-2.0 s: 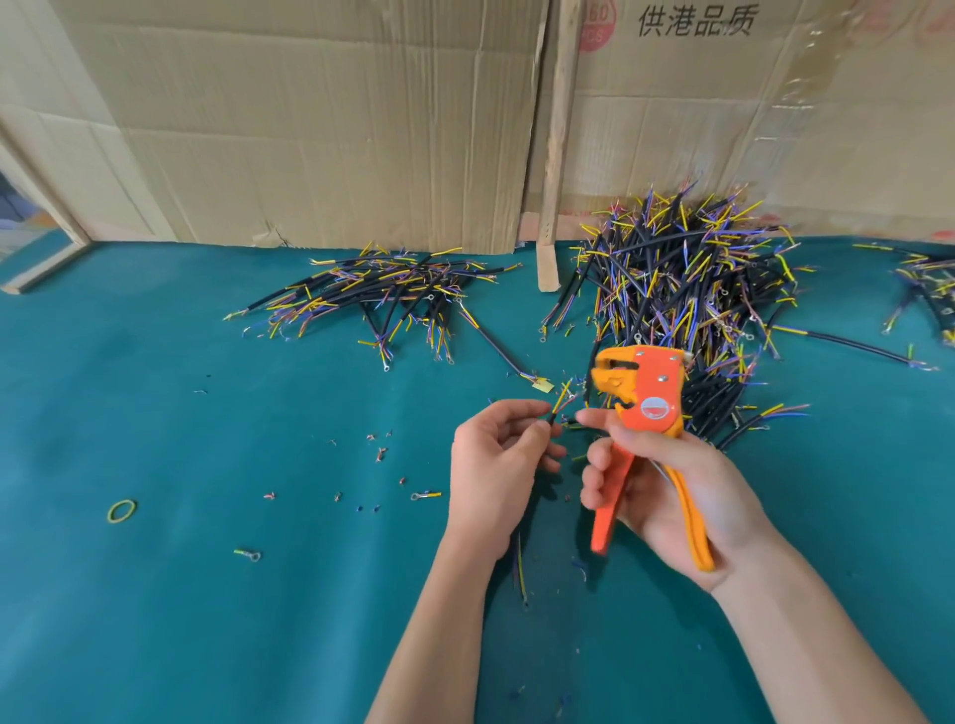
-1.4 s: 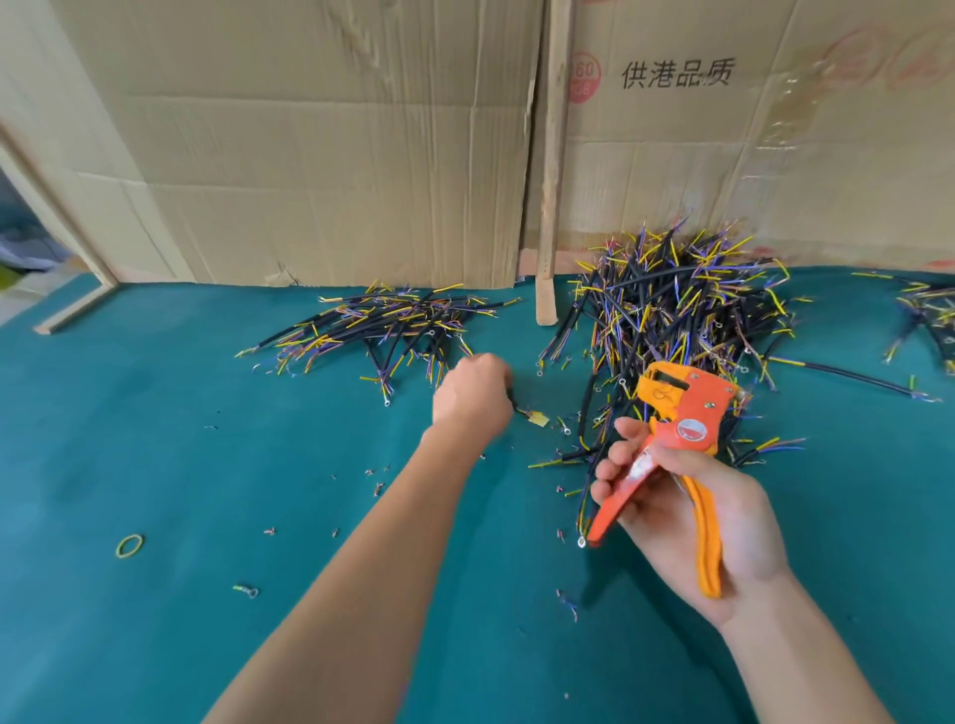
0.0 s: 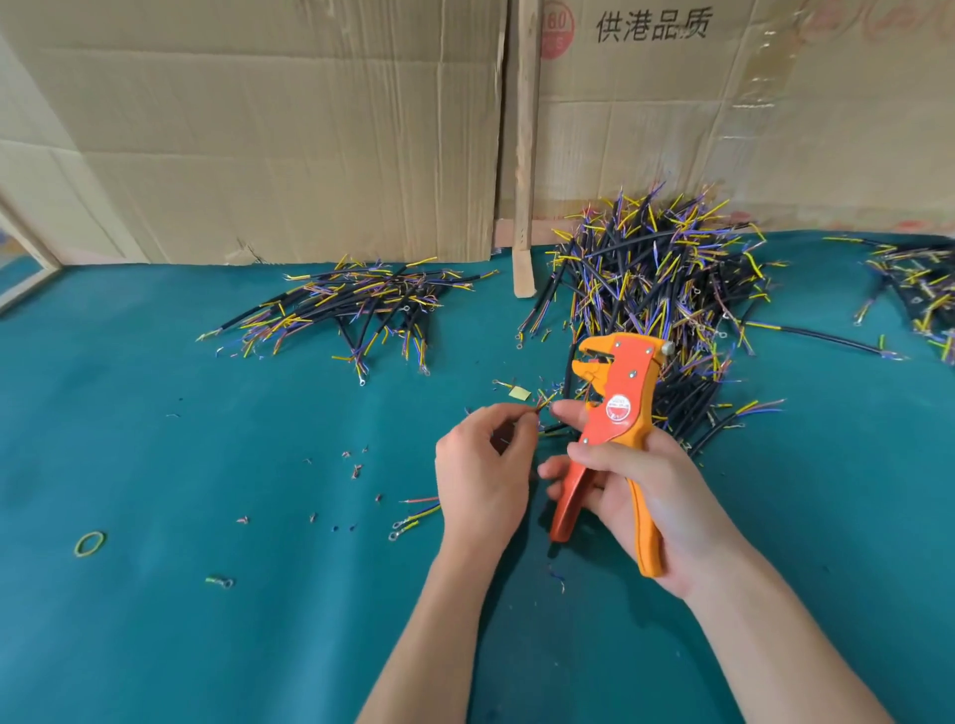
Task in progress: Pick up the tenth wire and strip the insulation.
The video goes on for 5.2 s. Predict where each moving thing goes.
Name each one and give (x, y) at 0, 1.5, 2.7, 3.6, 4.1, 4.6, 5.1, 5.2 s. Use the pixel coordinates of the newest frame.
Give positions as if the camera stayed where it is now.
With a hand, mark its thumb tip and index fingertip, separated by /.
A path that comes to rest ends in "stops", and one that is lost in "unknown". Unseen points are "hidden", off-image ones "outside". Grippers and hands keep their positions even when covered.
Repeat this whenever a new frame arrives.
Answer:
orange wire stripper: (619, 411) (584, 427) (596, 438) (592, 440) (593, 436) (619, 415) (591, 430) (593, 431)
black three-core wire: (492, 452) (471, 454) stops
left hand: (527, 417)/(541, 419) (517, 416)/(527, 417) (527, 417)/(535, 412) (521, 421)/(530, 411) (521, 422)/(529, 408) (504, 419)/(498, 420) (509, 429)/(507, 428) (510, 429)/(510, 428)
right hand: (567, 454)/(550, 413) (542, 470)/(513, 452) (552, 465)/(526, 474) (546, 469)/(526, 475) (549, 449)/(522, 464) (573, 455)/(540, 438) (558, 453)/(516, 458) (559, 456)/(517, 459)

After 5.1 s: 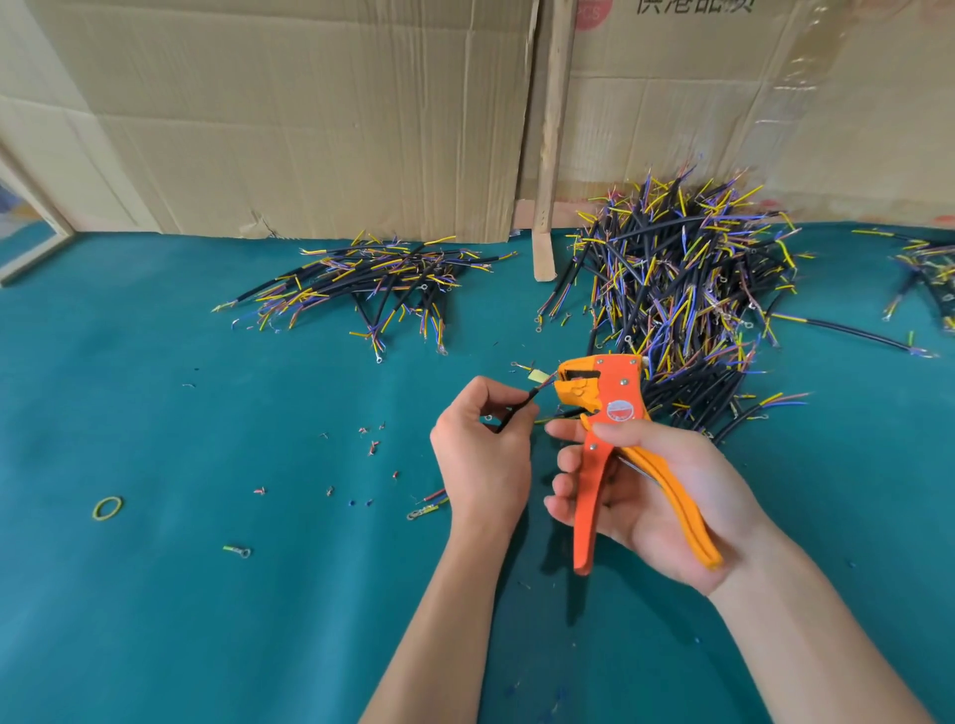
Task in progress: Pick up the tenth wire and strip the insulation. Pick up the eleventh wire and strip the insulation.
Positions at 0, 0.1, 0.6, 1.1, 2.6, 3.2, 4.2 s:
orange wire stripper: (618, 413) (620, 415) (624, 422) (622, 412) (674, 396) (636, 407) (614, 407)
black three-core wire: hidden hidden hidden hidden hidden (395, 305) (541, 472)
left hand: (528, 411)/(528, 409) (530, 411)/(531, 409) (536, 413)/(537, 410) (536, 413)/(536, 410) (561, 302)/(577, 283) (407, 335)/(407, 353) (535, 601)/(507, 605)
right hand: (585, 435)/(538, 439) (587, 438)/(539, 440) (579, 467)/(549, 458) (573, 448)/(547, 443) (641, 414)/(593, 398) (602, 438)/(564, 417) (596, 430)/(532, 415)

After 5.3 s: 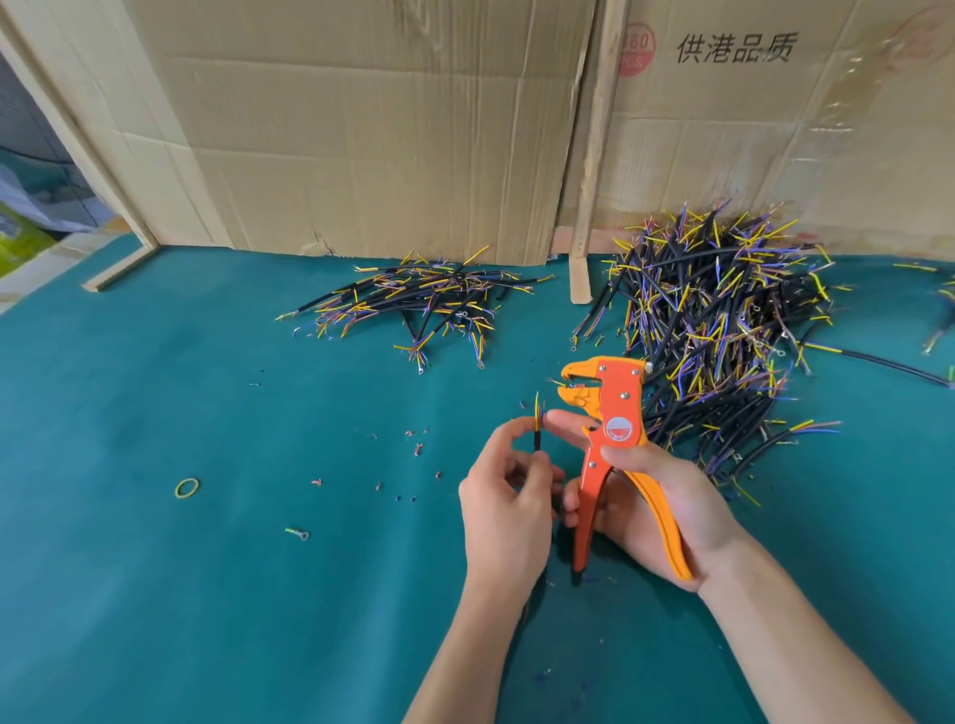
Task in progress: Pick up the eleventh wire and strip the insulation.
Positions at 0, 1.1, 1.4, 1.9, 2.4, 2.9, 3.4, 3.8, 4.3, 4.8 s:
orange wire stripper: (616, 430) (606, 435) (617, 445) (595, 463) (597, 461) (597, 461) (595, 460) (597, 460) stops
black three-core wire: (536, 481) (515, 492) (511, 493) (510, 498) (510, 501) (508, 500) (508, 498) (511, 497) stops
left hand: (534, 459)/(549, 432) (512, 462)/(535, 440) (504, 460)/(521, 435) (500, 459)/(523, 438) (501, 457)/(526, 438) (502, 457)/(527, 438) (507, 455)/(529, 434) (510, 457)/(529, 435) stops
right hand: (598, 452)/(546, 424) (585, 465)/(537, 432) (588, 477)/(545, 449) (564, 499)/(528, 486) (566, 475)/(527, 485) (562, 473)/(529, 490) (558, 470)/(528, 489) (554, 481)/(530, 491) (564, 469)/(531, 487) (568, 468)/(533, 488)

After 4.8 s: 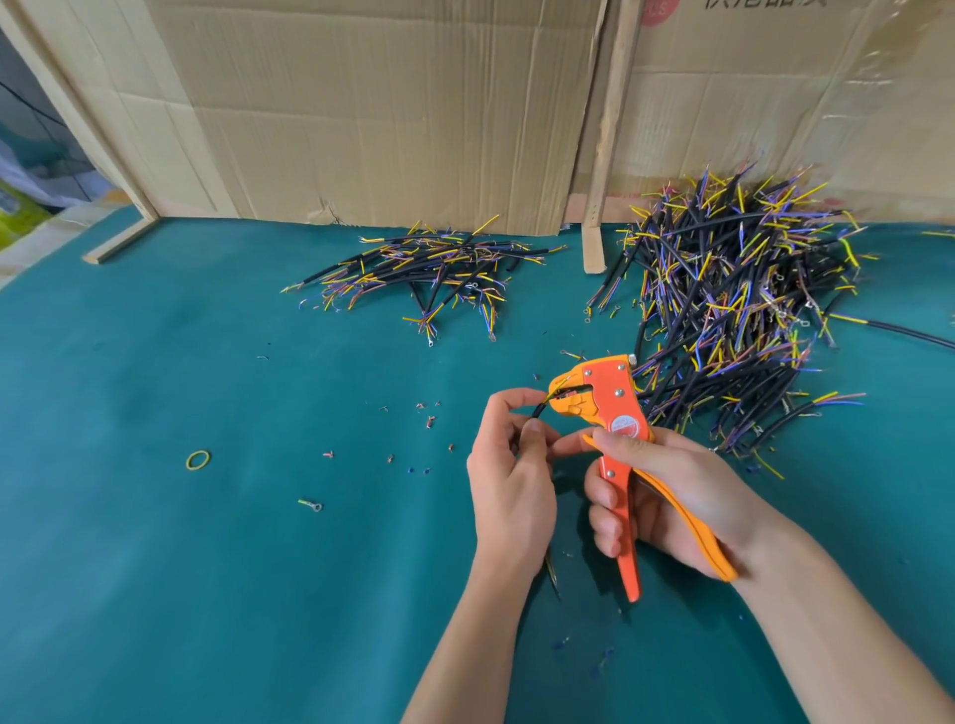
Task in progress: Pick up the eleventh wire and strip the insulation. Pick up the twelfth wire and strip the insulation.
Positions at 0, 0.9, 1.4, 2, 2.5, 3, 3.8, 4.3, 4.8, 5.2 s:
orange wire stripper: (624, 428) (642, 419) (635, 427) (636, 415) (721, 384) (630, 408) (646, 397) (656, 402) (647, 402) (657, 397)
black three-core wire: (533, 472) (530, 471) (536, 475) (538, 474) (598, 369) hidden hidden hidden hidden hidden
black three-core wire: hidden hidden hidden hidden hidden (483, 300) (594, 426) (597, 433) (554, 438) (540, 446)
left hand: (531, 429)/(549, 405) (525, 418)/(542, 410) (532, 422)/(560, 418) (538, 422)/(561, 418) (606, 363)/(621, 347) (482, 332)/(476, 328) (585, 564)/(562, 563) (555, 397)/(590, 408) (552, 399)/(563, 381) (545, 403)/(554, 369)
right hand: (589, 439)/(551, 459) (611, 448)/(574, 450) (596, 452)/(569, 465) (598, 421)/(567, 448) (689, 390)/(655, 397) (598, 454)/(559, 424) (629, 406)/(571, 411) (639, 429)/(578, 430) (614, 426)/(568, 428) (627, 404)/(575, 407)

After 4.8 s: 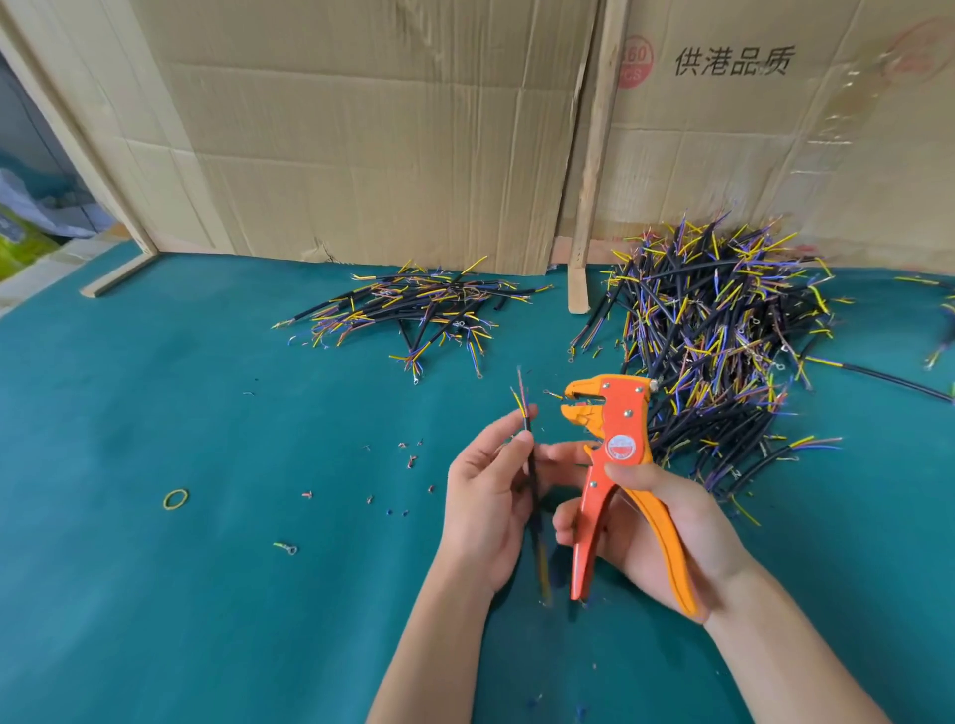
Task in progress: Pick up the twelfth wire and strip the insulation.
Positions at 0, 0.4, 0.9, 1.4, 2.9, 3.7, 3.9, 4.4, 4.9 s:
orange wire stripper: (621, 448) (631, 443) (613, 453) (608, 458) (645, 449) (602, 456) (591, 461) (597, 461) (599, 457)
black three-core wire: (533, 481) (519, 489) (519, 492) (518, 492) (509, 485) (513, 488) (516, 494) stops
left hand: (531, 441)/(542, 423) (524, 445)/(533, 411) (523, 432)/(534, 429) (520, 431)/(532, 433) (512, 430)/(521, 428) (511, 426)/(521, 429) (515, 427)/(525, 431) stops
right hand: (587, 473)/(545, 472) (600, 449)/(552, 450) (577, 498)/(542, 471) (573, 476)/(542, 486) (633, 449)/(597, 460) (567, 534)/(555, 502) (556, 548)/(549, 506) (552, 542)/(560, 506) (560, 543)/(560, 501)

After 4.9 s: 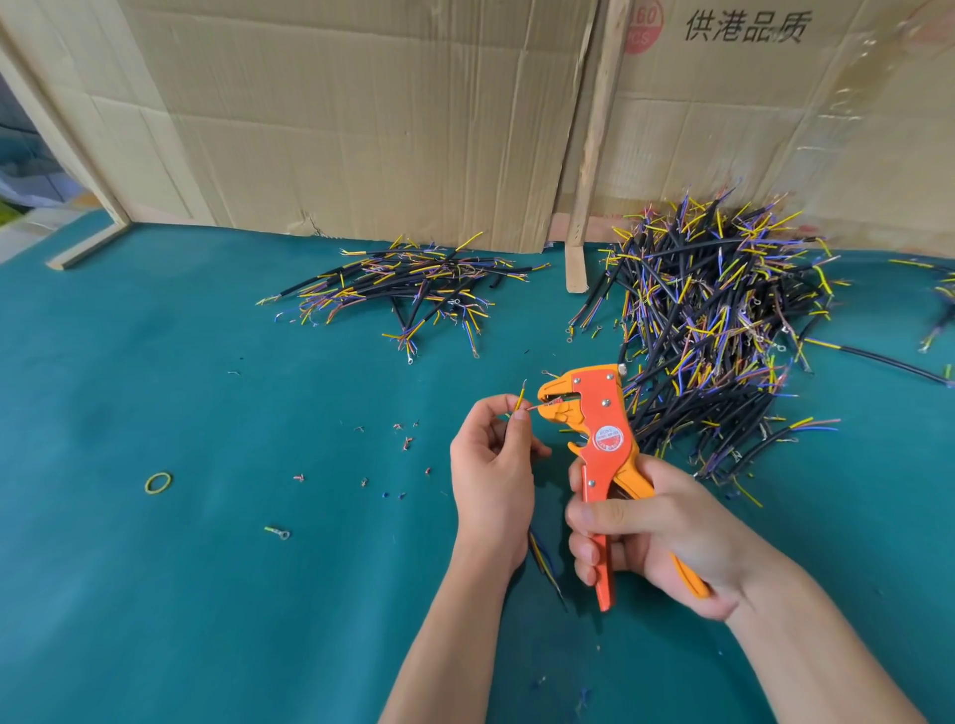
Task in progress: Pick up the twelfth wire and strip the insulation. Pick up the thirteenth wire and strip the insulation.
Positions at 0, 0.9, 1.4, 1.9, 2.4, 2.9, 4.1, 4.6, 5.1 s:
orange wire stripper: (606, 439) (619, 426) (603, 444) (603, 442) (630, 420) (739, 387) (665, 406) (617, 423) (616, 426)
black three-core wire: (518, 478) (520, 472) (518, 476) (518, 476) (526, 463) (630, 425) hidden hidden hidden
black three-core wire: hidden hidden hidden hidden hidden hidden (556, 420) (517, 424) (513, 467)
left hand: (519, 411)/(529, 414) (519, 412)/(527, 413) (513, 409)/(531, 419) (521, 411)/(531, 418) (531, 419)/(542, 417) (646, 367)/(661, 370) (516, 436)/(515, 436) (514, 347)/(527, 360) (520, 410)/(525, 406)
right hand: (567, 527)/(563, 484) (570, 495)/(573, 472) (575, 527)/(561, 493) (563, 496)/(571, 496) (576, 458)/(606, 478) (698, 429)/(661, 399) (617, 455)/(585, 416) (590, 487)/(538, 452) (583, 480)/(548, 449)

